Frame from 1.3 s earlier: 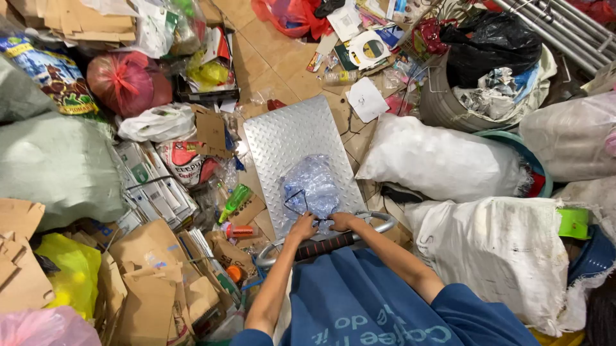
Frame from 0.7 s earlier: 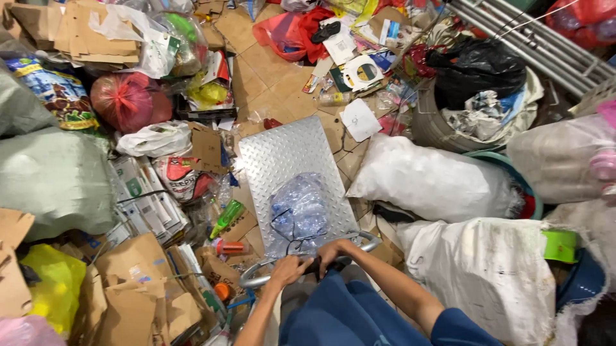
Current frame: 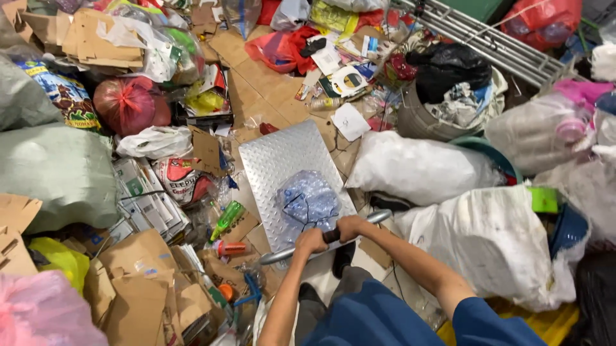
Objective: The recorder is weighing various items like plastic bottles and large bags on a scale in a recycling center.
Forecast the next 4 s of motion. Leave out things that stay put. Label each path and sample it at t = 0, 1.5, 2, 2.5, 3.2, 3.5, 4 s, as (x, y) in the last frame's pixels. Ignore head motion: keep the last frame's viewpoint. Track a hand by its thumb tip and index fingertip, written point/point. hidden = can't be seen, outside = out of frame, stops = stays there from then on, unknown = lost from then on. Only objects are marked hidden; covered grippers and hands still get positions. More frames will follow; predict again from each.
metal platform trolley: (296, 190) (333, 323) outside outside outside outside outside
left hand: (323, 246)/(318, 241) outside outside outside outside outside outside
right hand: (344, 242)/(345, 235) outside outside outside outside outside outside

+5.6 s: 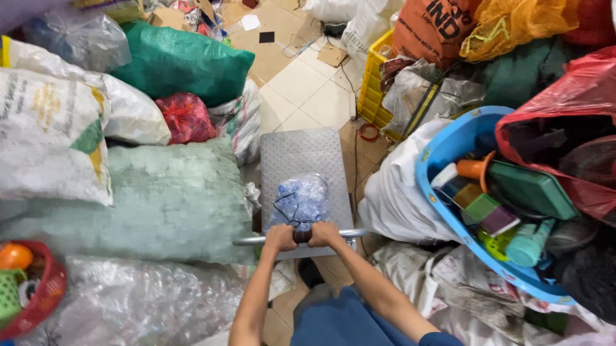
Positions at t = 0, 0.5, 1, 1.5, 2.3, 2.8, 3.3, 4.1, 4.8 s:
metal platform trolley: (304, 191) (319, 215) (322, 252) (331, 282) outside outside outside (357, 337) (330, 313)
tied clear bag of bluish plastic bottles: (301, 200) (301, 200) (301, 200) (301, 200) (301, 200) (301, 200) (361, 329) (348, 320) (344, 315)
left hand: (292, 243)/(290, 237) (324, 281)/(321, 275) (345, 335)/(341, 328) outside outside outside outside outside outside/(340, 341)
right hand: (312, 242)/(315, 235) (344, 279)/(346, 270) (367, 334)/(368, 321) outside outside outside outside outside outside

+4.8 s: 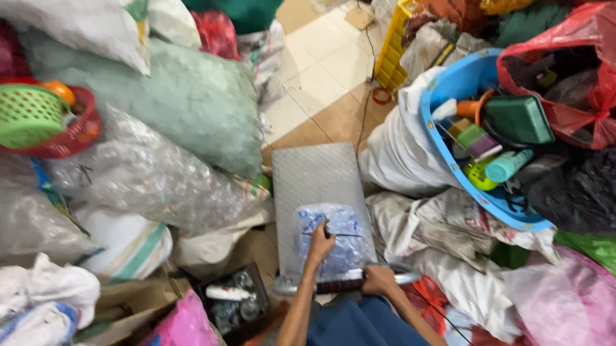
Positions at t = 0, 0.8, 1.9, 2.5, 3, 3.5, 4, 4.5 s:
metal platform trolley: (321, 213) (293, 190) (293, 190) (293, 190) (293, 190) (317, 178) (341, 191) (367, 223)
tied clear bag of bluish plastic bottles: (329, 235) (254, 194) (175, 253) stops
left hand: (334, 234)/(328, 220) (255, 198)/(241, 179) (149, 255)/(125, 252) (146, 258)/(120, 259) (201, 224)/(186, 214) (314, 248)/(313, 232) (328, 256)/(322, 249) (347, 292)/(337, 284)
right hand: (365, 288)/(366, 280) (277, 207)/(293, 183) (169, 248)/(154, 224) (164, 243)/(150, 225) (265, 222)/(265, 208) (328, 243)/(333, 239) (337, 256)/(340, 253) (354, 291)/(356, 287)

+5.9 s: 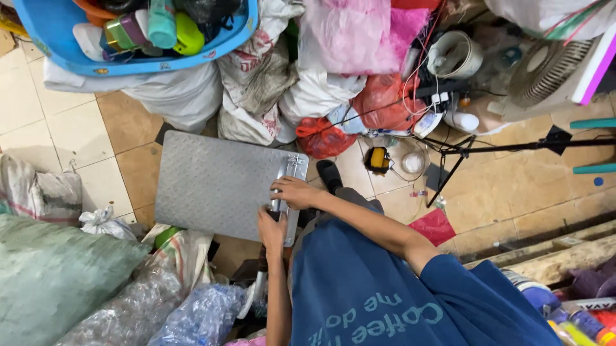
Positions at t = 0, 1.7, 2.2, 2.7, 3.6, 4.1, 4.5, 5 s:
blue water jug with a white neck strap: hidden outside outside outside outside (152, 162) (210, 217) (246, 218)
left hand: (284, 212)/(267, 207) outside outside outside outside (194, 231)/(137, 247) (210, 253)/(195, 262) (242, 244)/(228, 256)

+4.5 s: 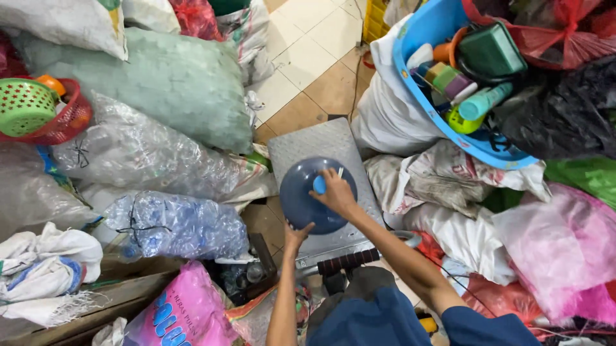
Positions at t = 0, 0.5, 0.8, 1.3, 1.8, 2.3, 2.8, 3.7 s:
blue water jug with a white neck strap: (318, 195) (317, 221) (320, 222) (320, 220) (318, 214) stops
left hand: (315, 222)/(291, 208) (314, 238)/(295, 229) (314, 239)/(298, 230) (316, 229)/(306, 216) (368, 223)/(355, 201) (420, 257)/(423, 240) (490, 270)/(495, 255) outside
right hand: (311, 191)/(321, 169) (316, 226)/(308, 207) (321, 222)/(309, 206) (318, 222)/(312, 203) (380, 224)/(402, 206) (463, 299)/(486, 296) (527, 329)/(546, 326) outside

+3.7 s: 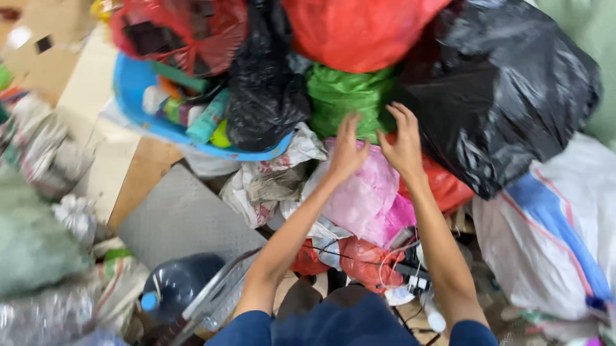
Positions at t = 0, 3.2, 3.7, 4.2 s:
blue water jug with a white neck strap: (181, 286) (181, 286) (137, 289) (36, 312)
blue water jug: hidden hidden (72, 238) (48, 252)
left hand: (369, 141)/(361, 115) (103, 272)/(64, 275) (153, 296)/(141, 291) (145, 314)/(140, 310)

